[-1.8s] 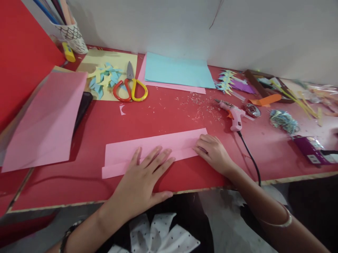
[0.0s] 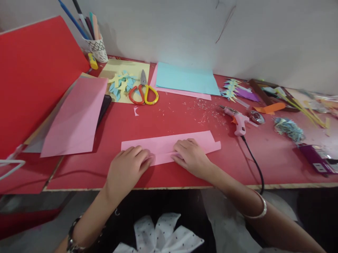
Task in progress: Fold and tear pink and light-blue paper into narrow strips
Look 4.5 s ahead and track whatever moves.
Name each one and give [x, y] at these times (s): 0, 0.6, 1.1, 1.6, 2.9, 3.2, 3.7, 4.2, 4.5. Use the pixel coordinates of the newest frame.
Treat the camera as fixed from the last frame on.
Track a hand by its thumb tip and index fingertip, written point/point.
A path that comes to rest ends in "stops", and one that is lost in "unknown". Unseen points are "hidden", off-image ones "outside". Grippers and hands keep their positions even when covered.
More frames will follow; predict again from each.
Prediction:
left hand: [151, 157]/[147, 160] [143, 158]/[137, 164] [126, 162]/[128, 156] [173, 192]/[175, 160] [163, 192]/[167, 159] [176, 195]/[177, 161] [175, 195]/[177, 162] [171, 195]/[173, 162] [155, 193]/[161, 163]
right hand: [172, 153]/[175, 156] [173, 151]/[177, 155] [173, 150]/[176, 155] [172, 151]/[175, 154] [172, 151]/[175, 154] [176, 153]/[179, 154] [199, 146]/[206, 153] [202, 144]/[206, 153] [203, 145]/[203, 150]

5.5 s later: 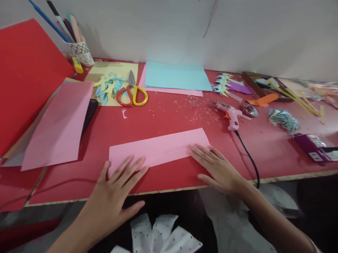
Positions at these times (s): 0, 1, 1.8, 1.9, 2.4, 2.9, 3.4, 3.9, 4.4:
long creased pink paper sheet: [158, 151] [154, 144] [153, 147] [153, 147] [152, 148] [153, 148] [155, 145] [160, 155] [137, 165]
left hand: [143, 199]/[149, 167] [170, 162]/[171, 149] [170, 150]/[169, 151] [166, 151]/[166, 151] [135, 154]/[133, 157] [97, 161]/[112, 151] [158, 155]/[164, 152] [167, 151]/[159, 161] [148, 153]/[133, 167]
right hand: [197, 174]/[190, 151] [195, 158]/[192, 148] [198, 148]/[198, 154] [199, 148]/[198, 154] [199, 147]/[198, 154] [198, 148]/[198, 153] [178, 153]/[175, 152] [179, 149]/[178, 156] [229, 132]/[223, 139]

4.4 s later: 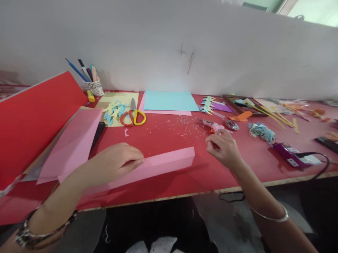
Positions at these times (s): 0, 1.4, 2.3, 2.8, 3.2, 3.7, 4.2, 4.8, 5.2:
long creased pink paper sheet: [136, 171] [175, 158] [156, 160] [155, 160] [155, 159] [154, 159] [154, 160] [150, 166] [138, 162]
left hand: [145, 161]/[133, 173] [93, 148]/[96, 155] [150, 162]/[155, 162] [146, 179]/[152, 160] [123, 189]/[126, 163] [131, 162]/[135, 159] [154, 165]/[154, 162] [149, 164]/[142, 174] [138, 159]/[132, 170]
right hand: [206, 142]/[203, 148] [197, 147]/[199, 155] [171, 161]/[170, 162] [157, 180]/[157, 156] [190, 175]/[187, 156] [176, 165]/[173, 157] [160, 165]/[158, 160] [177, 161]/[178, 169] [201, 149]/[198, 153]

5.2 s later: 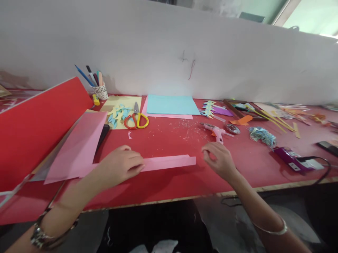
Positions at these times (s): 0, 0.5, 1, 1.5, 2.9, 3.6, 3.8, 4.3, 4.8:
long creased pink paper sheet: [142, 164] [148, 165] [156, 161] [160, 154] [169, 172] [178, 182] [177, 181] [171, 188] [169, 188]
left hand: [142, 162]/[136, 172] [160, 162]/[154, 167] [115, 158]/[109, 169] [106, 142]/[110, 143] [149, 129]/[152, 131] [160, 138]/[163, 143] [159, 138]/[162, 140] [158, 136]/[157, 145] [159, 135]/[156, 144]
right hand: [203, 152]/[199, 156] [165, 162]/[169, 168] [187, 158]/[187, 163] [183, 150]/[182, 154] [163, 141]/[160, 145] [166, 135]/[172, 140] [171, 132]/[175, 137] [162, 136]/[166, 142] [158, 136]/[163, 145]

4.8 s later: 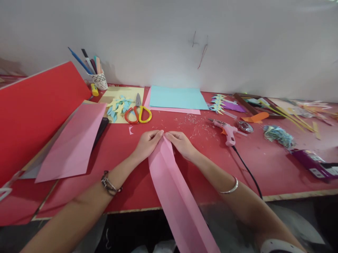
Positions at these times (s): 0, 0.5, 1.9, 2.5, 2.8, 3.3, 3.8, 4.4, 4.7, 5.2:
long creased pink paper sheet: [175, 193] [174, 192] [177, 188] [179, 188] [177, 181] [177, 177] [178, 176] [178, 167] [179, 170] [176, 165]
left hand: [164, 131]/[160, 142] [161, 131]/[154, 141] [156, 127]/[153, 134] [157, 129]/[155, 136] [153, 124]/[151, 124] [157, 127]/[155, 134] [156, 127]/[154, 132] [153, 124]/[154, 128] [162, 134]/[164, 136] [157, 130]/[159, 130]
right hand: [164, 133]/[168, 143] [164, 134]/[166, 142] [165, 138]/[169, 149] [162, 147]/[168, 152] [167, 139]/[173, 147] [168, 135]/[167, 136] [170, 133]/[171, 137] [173, 128]/[173, 135] [164, 137]/[167, 134] [172, 131]/[176, 141]

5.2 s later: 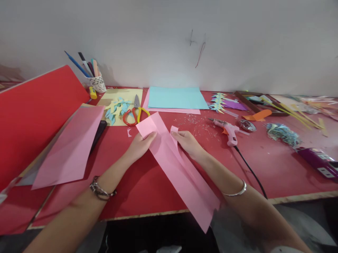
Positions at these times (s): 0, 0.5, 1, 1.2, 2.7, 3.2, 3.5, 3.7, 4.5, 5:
long creased pink paper sheet: [176, 167] [173, 164] [172, 157] [172, 157] [163, 143] [162, 142] [161, 139] [157, 136] [147, 127] [143, 125]
left hand: [155, 132]/[158, 132] [152, 130]/[154, 131] [154, 132]/[156, 132] [153, 131]/[156, 130] [150, 128]/[151, 127] [153, 130]/[153, 128] [150, 127]/[150, 125] [148, 126]/[149, 125] [138, 120]/[139, 123] [139, 121]/[141, 124]
right hand: [170, 132]/[175, 143] [165, 138]/[169, 142] [171, 134]/[181, 142] [170, 134]/[182, 142] [171, 132]/[182, 139] [173, 132]/[184, 140] [175, 130]/[186, 139] [173, 128]/[184, 140] [179, 126]/[183, 138] [176, 133]/[178, 141]

